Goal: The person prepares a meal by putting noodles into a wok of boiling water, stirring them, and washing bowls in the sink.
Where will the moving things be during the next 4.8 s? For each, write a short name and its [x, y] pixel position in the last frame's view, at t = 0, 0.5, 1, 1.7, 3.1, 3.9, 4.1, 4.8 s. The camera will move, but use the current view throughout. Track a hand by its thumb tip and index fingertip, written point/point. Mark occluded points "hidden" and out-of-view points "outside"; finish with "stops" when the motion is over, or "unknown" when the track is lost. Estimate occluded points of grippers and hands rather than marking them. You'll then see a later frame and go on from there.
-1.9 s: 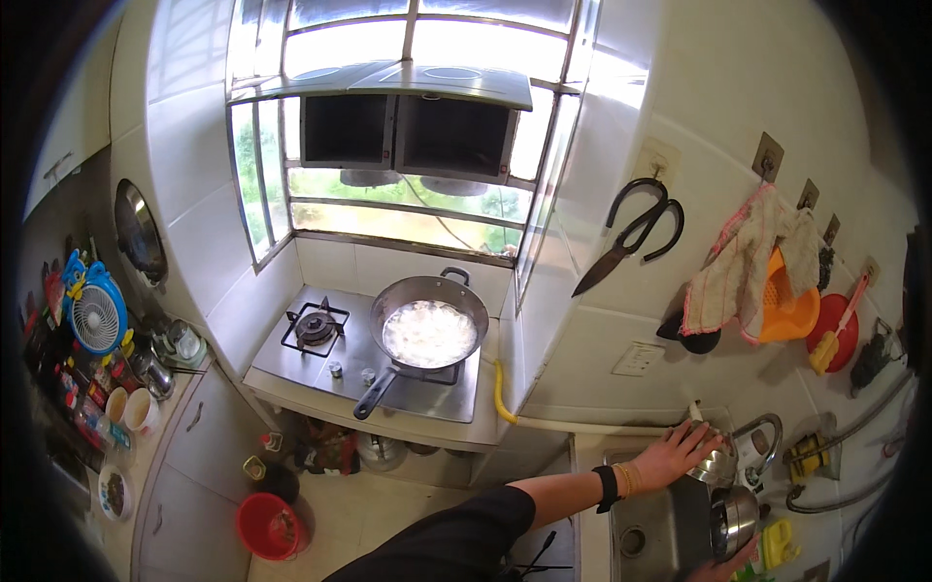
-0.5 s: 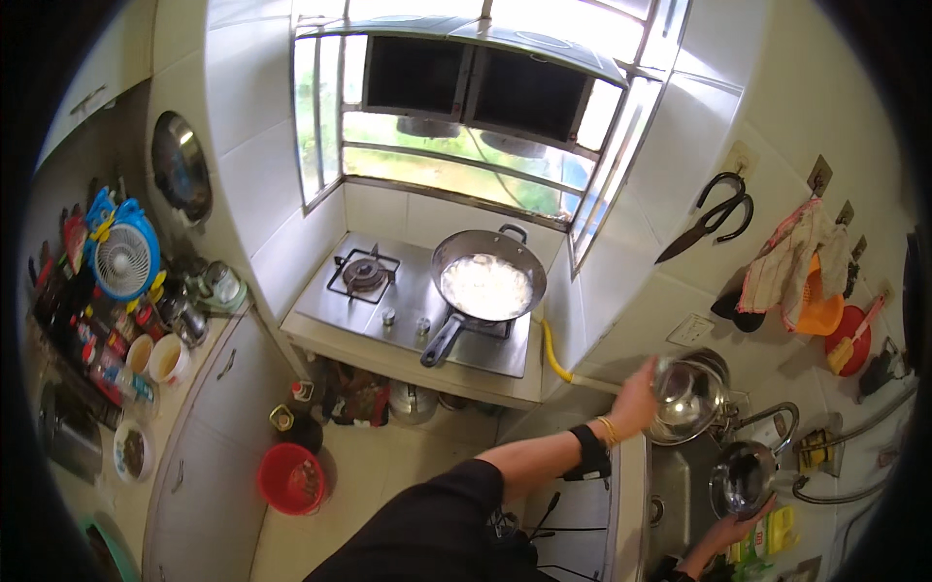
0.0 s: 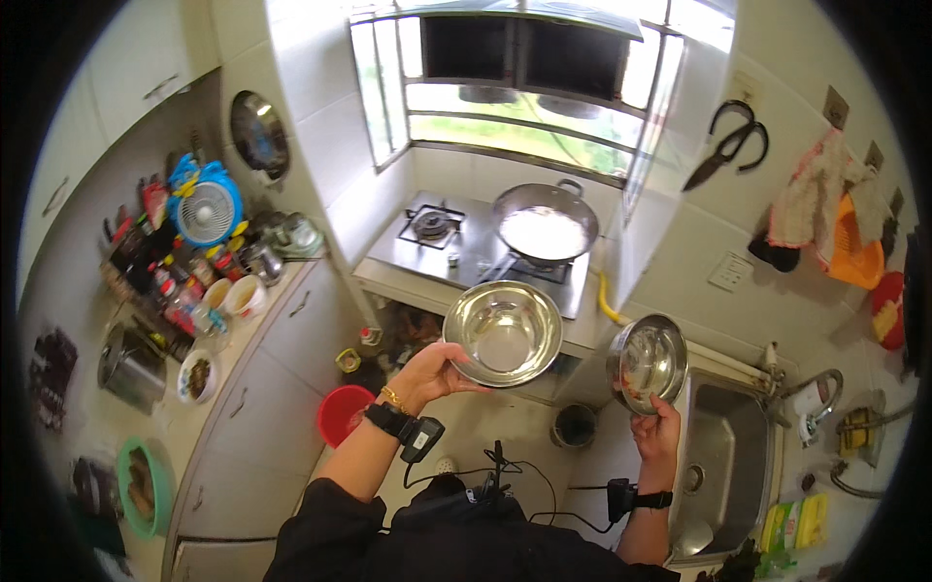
larger stainless steel bowl: [502, 333] [392, 336] [680, 322] [611, 247] [133, 478] [158, 442] [153, 429] [151, 422]
smaller stainless steel bowl: [648, 364] [589, 360] [779, 439] [750, 375] [232, 367] [186, 434] [182, 435] [176, 422]
left hand: [466, 358]/[485, 344] [372, 368]/[378, 338] [628, 332]/[663, 288] [574, 279]/[574, 227] [165, 511]/[165, 512] [178, 471]/[181, 466] [168, 454]/[174, 449] [183, 458]/[190, 455]
right hand: [657, 397]/[650, 392] [608, 381]/[597, 379] [766, 463]/[792, 462] [760, 412]/[783, 395] [272, 363]/[266, 346] [215, 432]/[219, 424] [210, 437]/[216, 429] [207, 436]/[214, 432]

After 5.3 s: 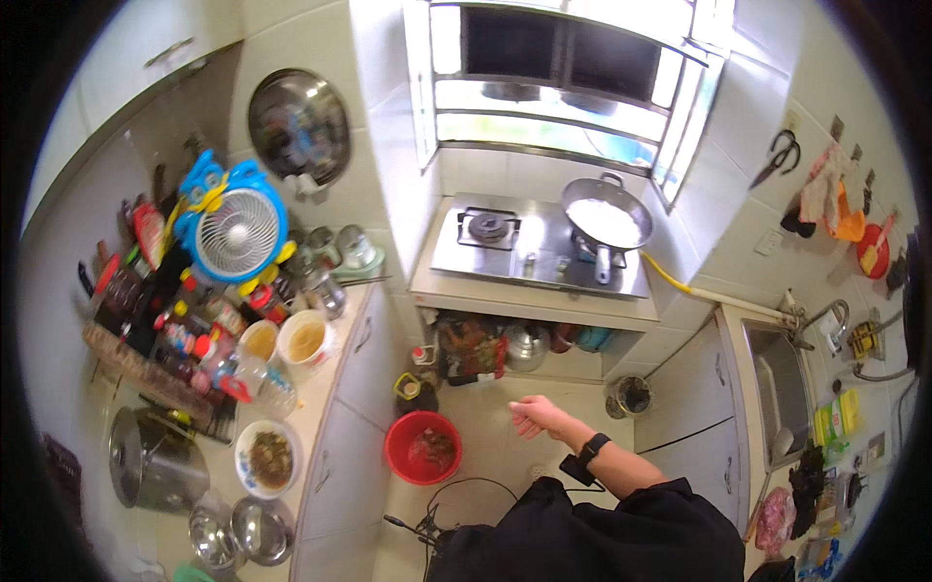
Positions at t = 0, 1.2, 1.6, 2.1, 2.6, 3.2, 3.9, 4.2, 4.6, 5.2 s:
metal spatula with wooden handle: [767, 480] [789, 453] [776, 455] [702, 271] [641, 230] [610, 207] [629, 223] [639, 225] [626, 216] [634, 227]
left hand: outside [493, 316]/[486, 316] [481, 333]/[484, 336] [461, 379]/[465, 380] [393, 507]/[378, 506] [391, 488]/[387, 487] [402, 486]/[399, 486] [406, 484]/[401, 483] [410, 491]/[405, 489] [417, 485]/[411, 484]
right hand: [510, 404]/[513, 416] [735, 532]/[746, 531] [734, 531]/[745, 527] [689, 348]/[697, 330] [643, 252]/[643, 253] [618, 242]/[619, 240] [632, 253]/[634, 250] [642, 257]/[643, 252] [630, 255]/[630, 249] [633, 259]/[630, 260]

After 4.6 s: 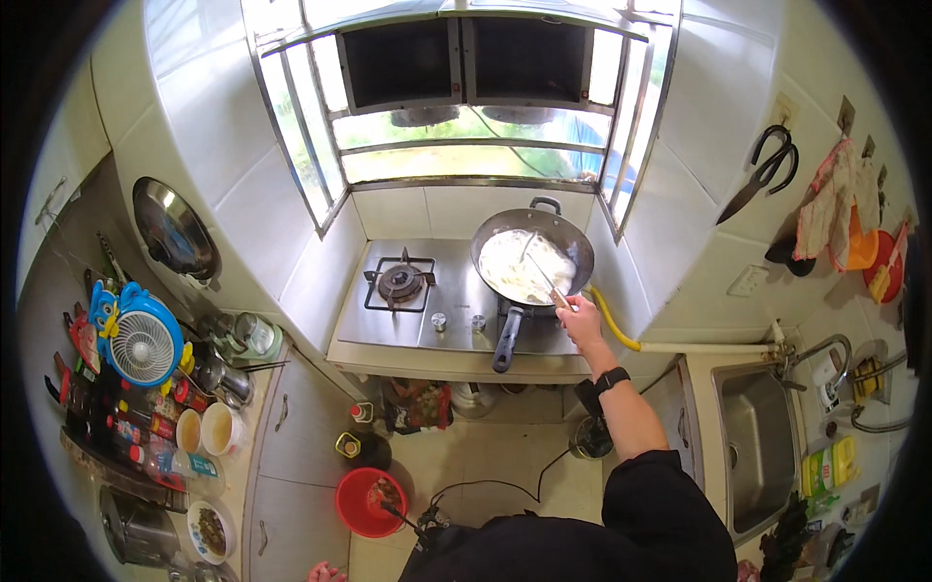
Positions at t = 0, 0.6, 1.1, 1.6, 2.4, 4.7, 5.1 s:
smaller stainless steel bowl: [208, 575] [208, 575] [208, 575] [208, 575] [208, 575] [574, 444] [742, 445]
metal spatula with wooden handle: [543, 274] [548, 289] [549, 289] [576, 305] [729, 513] [702, 541] [702, 541]
left hand: [324, 570]/[326, 564] [330, 566]/[331, 561] [339, 580]/[338, 572] [311, 564]/[310, 558] [314, 579]/[319, 577] [582, 504]/[589, 467] [732, 449]/[729, 422]
right hand: [562, 310]/[564, 302] [566, 315]/[564, 316] [557, 295]/[555, 308] [599, 387]/[605, 362] [699, 578]/[721, 558] [628, 524]/[640, 479] [722, 477]/[717, 459]

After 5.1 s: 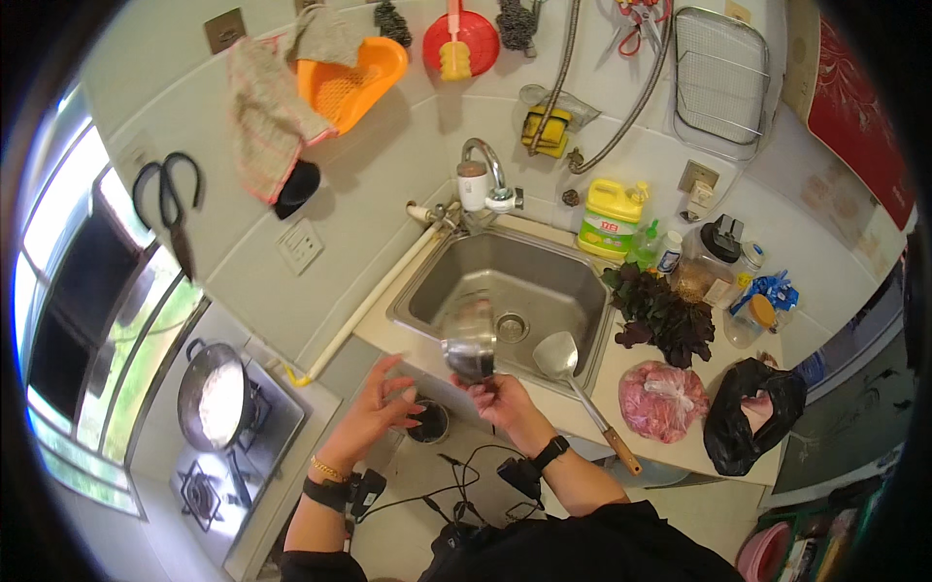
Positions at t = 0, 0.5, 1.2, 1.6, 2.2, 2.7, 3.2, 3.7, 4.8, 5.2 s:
smaller stainless steel bowl: [469, 339] [460, 277] [467, 250] [479, 237] [475, 237] [476, 241] [473, 242] [463, 235] [476, 247] [465, 259]
left hand: [407, 392]/[396, 364] [449, 301]/[447, 295] [459, 257]/[452, 253] [469, 260]/[463, 256] [474, 267]/[472, 266] [470, 265]/[474, 268] [467, 271]/[465, 266] [460, 267]/[465, 261] [464, 268]/[456, 267] [449, 281]/[444, 276]
right hand: [482, 381]/[461, 373] [499, 297]/[499, 300] [509, 257]/[518, 255] [543, 248]/[541, 254] [507, 262]/[508, 265] [511, 265]/[510, 270] [540, 256]/[539, 268] [534, 248]/[524, 254] [529, 229]/[515, 232] [520, 228]/[507, 234]

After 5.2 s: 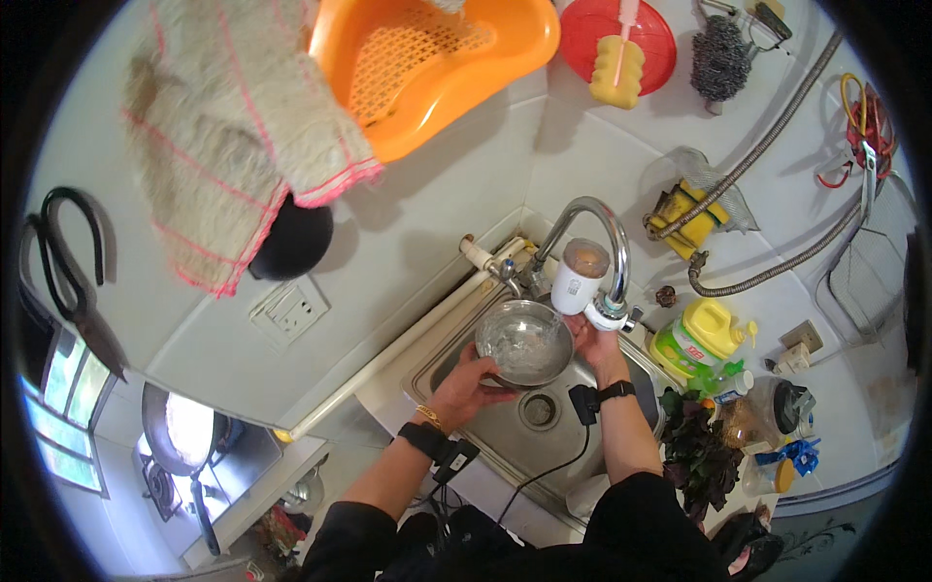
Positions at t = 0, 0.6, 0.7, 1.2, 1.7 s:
smaller stainless steel bowl: [524, 343] [367, 450] [334, 473] [207, 407] [180, 330]
left hand: [497, 370]/[488, 346] [347, 491]/[336, 455] [310, 515]/[307, 482] outside outside
right hand: [593, 302]/[574, 302] [405, 467]/[399, 462] [377, 486]/[374, 484] [225, 410]/[226, 394] [201, 333]/[201, 311]

